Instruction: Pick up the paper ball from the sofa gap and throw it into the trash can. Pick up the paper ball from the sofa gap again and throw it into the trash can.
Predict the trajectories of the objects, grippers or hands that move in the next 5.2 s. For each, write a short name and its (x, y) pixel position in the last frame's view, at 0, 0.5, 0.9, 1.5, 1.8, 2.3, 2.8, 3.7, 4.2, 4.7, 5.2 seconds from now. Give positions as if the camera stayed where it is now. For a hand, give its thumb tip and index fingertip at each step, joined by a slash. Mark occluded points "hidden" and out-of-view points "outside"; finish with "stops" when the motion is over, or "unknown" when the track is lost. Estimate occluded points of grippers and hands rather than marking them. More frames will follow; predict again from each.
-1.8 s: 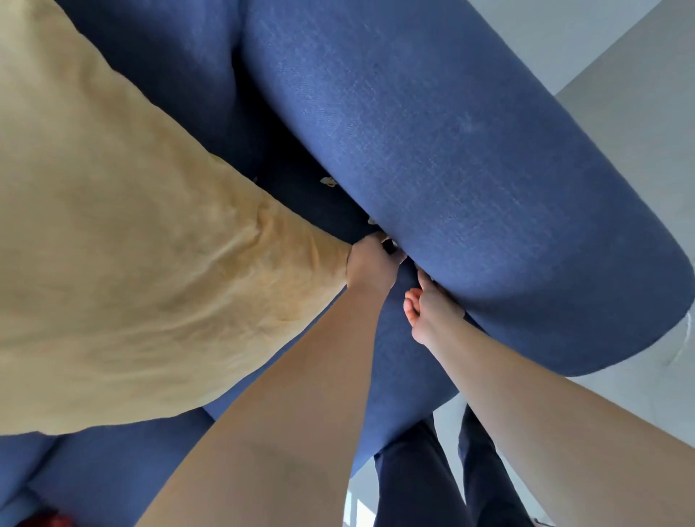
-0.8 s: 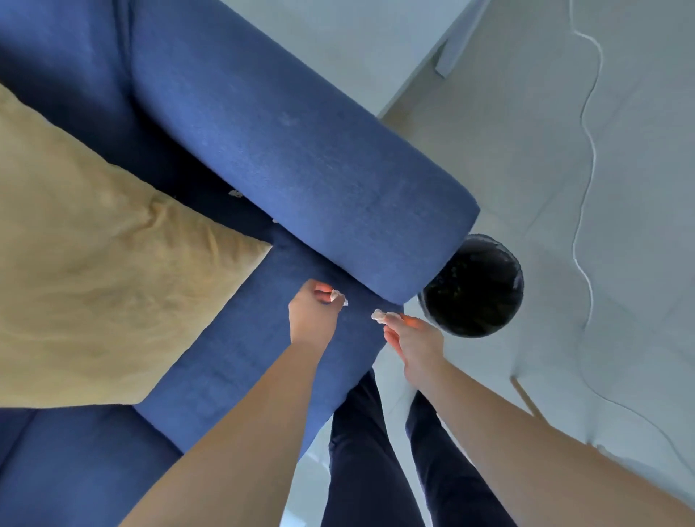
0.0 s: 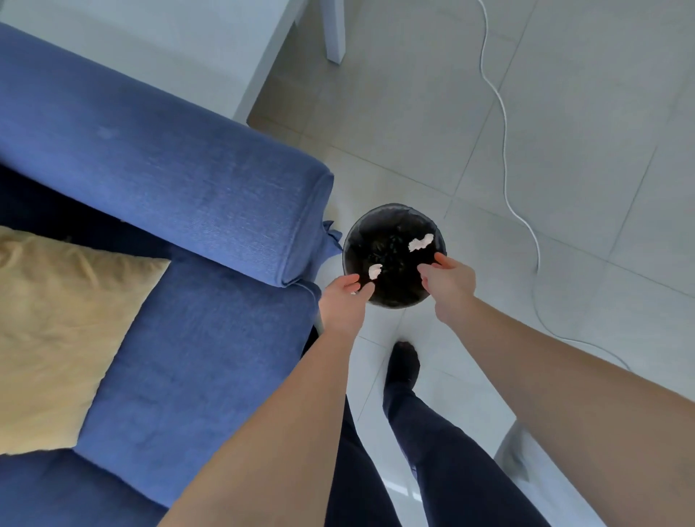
white paper ball: (420, 242) (388, 249) stops
white paper ball: (125, 219) (125, 219) (125, 219) (125, 219) (125, 219) (125, 219) (124, 221) (238, 299) (370, 290) (397, 261) hidden
white paper ball: (170, 235) (170, 235) (170, 235) (170, 235) (170, 235) hidden hidden (310, 298) (425, 278) (412, 258) hidden
left hand: (370, 281)/(358, 276) (326, 307)/(324, 301) (243, 319)/(246, 307) (123, 260)/(129, 253) (111, 232)/(114, 221) (122, 219)/(128, 219) (119, 221)/(127, 221) (243, 305)/(246, 300) (376, 294)/(378, 286) (373, 306)/(375, 294) (297, 327)/(297, 311)
right hand: (419, 268)/(434, 255) (405, 282)/(414, 268) (311, 297)/(318, 286) (155, 264)/(184, 259) (147, 244)/(173, 241) (152, 236)/(158, 241) (155, 236)/(161, 240) (306, 306)/(310, 311) (417, 285)/(428, 278) (428, 287)/(437, 276) (357, 302)/(356, 282)

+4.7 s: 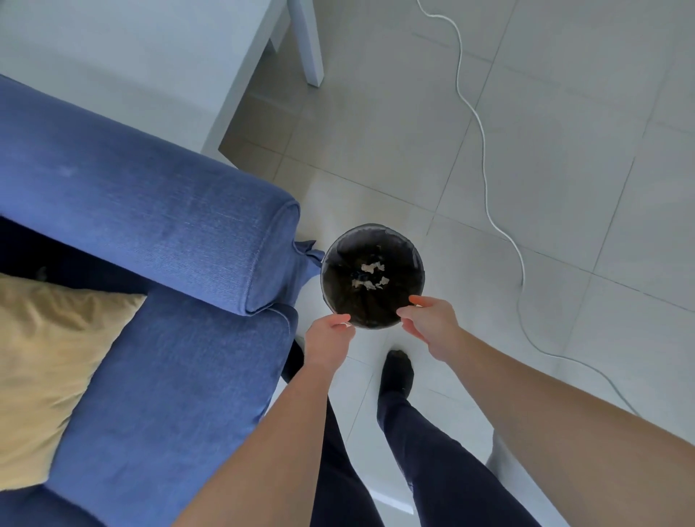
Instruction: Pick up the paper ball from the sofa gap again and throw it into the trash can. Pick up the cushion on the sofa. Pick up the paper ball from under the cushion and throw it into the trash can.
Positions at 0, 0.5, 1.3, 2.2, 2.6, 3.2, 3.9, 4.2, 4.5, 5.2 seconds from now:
yellow cushion: (38, 369) (38, 369) (38, 369) (38, 322) (20, 347) (143, 407) (146, 397) (120, 414) (99, 423) (99, 423)
left hand: (345, 331)/(348, 318) (261, 357)/(263, 340) outside outside outside outside (35, 500)/(71, 505) outside outside outside
right hand: (398, 311)/(409, 299) (319, 331)/(320, 310) outside/(14, 305) outside outside (31, 411)/(48, 382) (91, 378)/(122, 349) (69, 382)/(105, 330) outside outside

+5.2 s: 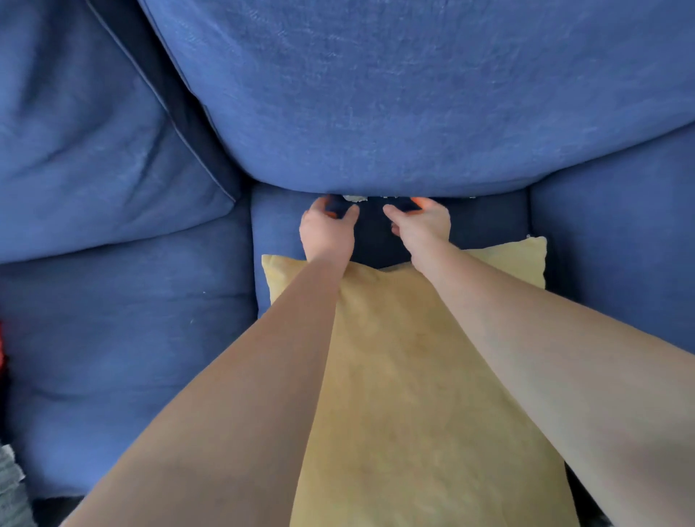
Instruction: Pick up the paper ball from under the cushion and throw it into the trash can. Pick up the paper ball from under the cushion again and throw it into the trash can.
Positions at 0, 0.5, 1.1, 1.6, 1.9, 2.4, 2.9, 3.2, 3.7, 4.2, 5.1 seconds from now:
white paper ball: (354, 198) (349, 197) (345, 214) (386, 239) (449, 301) (514, 429) (517, 457) (523, 446) stops
white paper ball: (390, 197) (393, 203) (396, 209) (463, 245) (535, 322) (618, 463) (558, 474) (529, 444) stops
left hand: (355, 204)/(342, 203) (362, 184)/(351, 191) (352, 216)/(347, 212) (417, 273)/(418, 262) (530, 390)/(525, 365) outside outside outside outside outside/(639, 484) (442, 215)/(417, 207)
right hand: (385, 208)/(397, 199) (380, 189)/(396, 197) (389, 214)/(395, 208) (482, 279)/(503, 263) (614, 417)/(625, 399) outside outside outside outside outside (495, 216)/(511, 206)

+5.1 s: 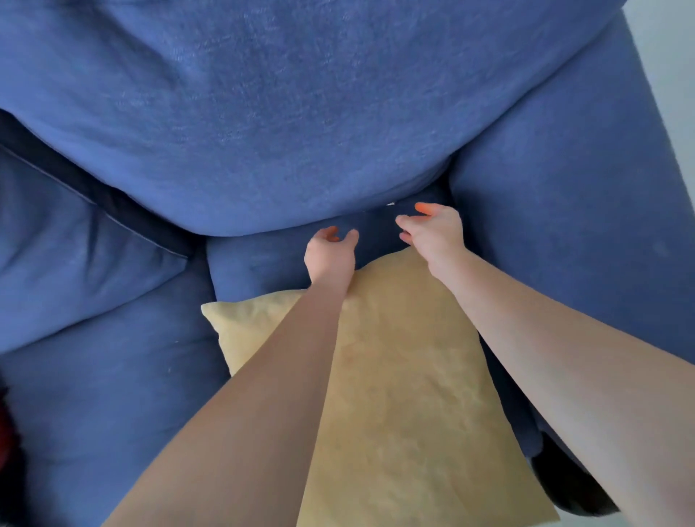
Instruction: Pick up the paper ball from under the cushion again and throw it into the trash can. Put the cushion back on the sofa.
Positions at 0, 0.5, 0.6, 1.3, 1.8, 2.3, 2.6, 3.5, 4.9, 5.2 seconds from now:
yellow cushion: (380, 397) (380, 397) (380, 397) (380, 397) (380, 397) (380, 397) (380, 397) (380, 397) (380, 397) (369, 408)
white paper ball: hidden hidden hidden (351, 221) (445, 249) outside outside outside hidden hidden
white paper ball: (390, 203) (399, 203) (401, 203) (416, 202) (518, 256) outside outside outside hidden hidden
left hand: (352, 228)/(336, 225) (365, 206)/(354, 214) (367, 205)/(355, 213) (360, 221)/(357, 225) (457, 250)/(450, 251) outside outside outside/(627, 516) (372, 462)/(351, 423) (295, 425)/(242, 402)
right hand: (398, 219)/(418, 205) (374, 208)/(386, 210) (375, 207)/(385, 212) (415, 204)/(412, 206) (518, 268)/(518, 281) outside outside outside (496, 443)/(518, 383) (416, 396)/(463, 347)

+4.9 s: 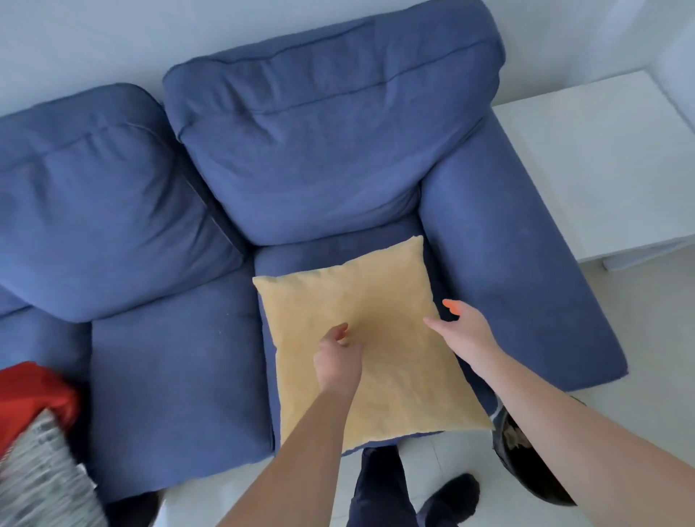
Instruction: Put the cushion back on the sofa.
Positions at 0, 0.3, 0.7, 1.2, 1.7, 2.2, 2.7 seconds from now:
yellow cushion: (364, 342) (359, 347) (366, 349) (370, 346) (362, 326) (332, 230) (333, 222)
left hand: (356, 338)/(345, 322) (311, 322)/(279, 317) (302, 319)/(273, 341) (310, 326)/(298, 344) (301, 316)/(289, 328) (281, 248)/(267, 249) (283, 231)/(266, 235)
right hand: (424, 316)/(444, 297) (383, 301)/(418, 292) (382, 289)/(430, 287) (381, 295)/(411, 293) (383, 281)/(417, 267) (367, 210)/(396, 192) (361, 199)/(393, 189)

